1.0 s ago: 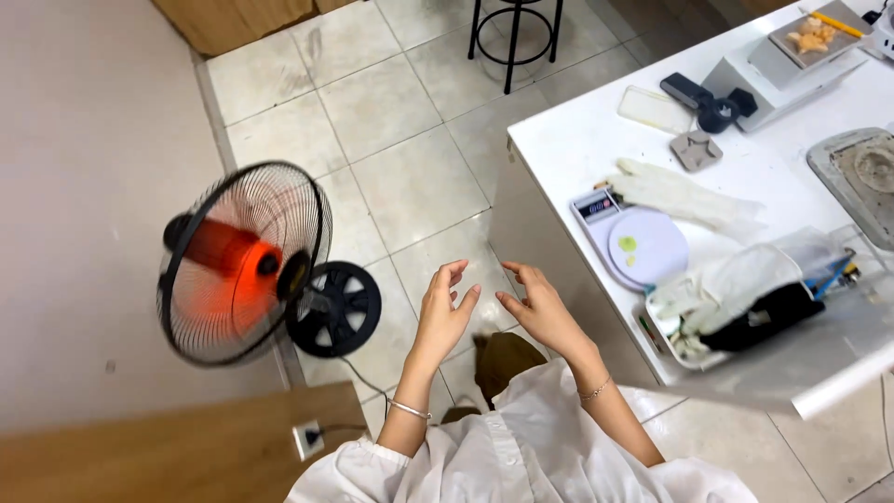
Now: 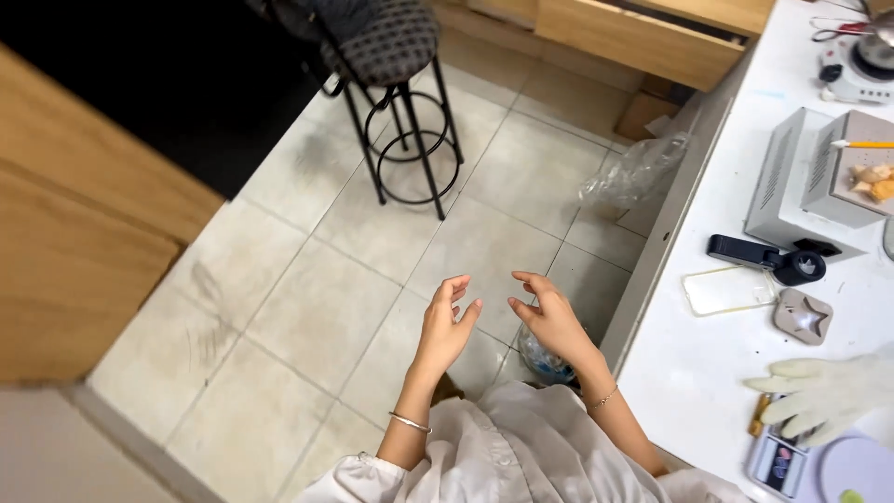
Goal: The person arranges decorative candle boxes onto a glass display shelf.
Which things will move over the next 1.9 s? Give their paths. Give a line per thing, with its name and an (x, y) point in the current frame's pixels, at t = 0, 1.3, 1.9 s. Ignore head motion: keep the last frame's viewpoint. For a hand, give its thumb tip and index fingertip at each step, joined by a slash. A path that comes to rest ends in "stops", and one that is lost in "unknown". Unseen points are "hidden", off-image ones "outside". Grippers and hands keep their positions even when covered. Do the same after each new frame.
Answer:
left hand: (480, 301)/(467, 277) outside outside
right hand: (510, 301)/(514, 274) outside outside

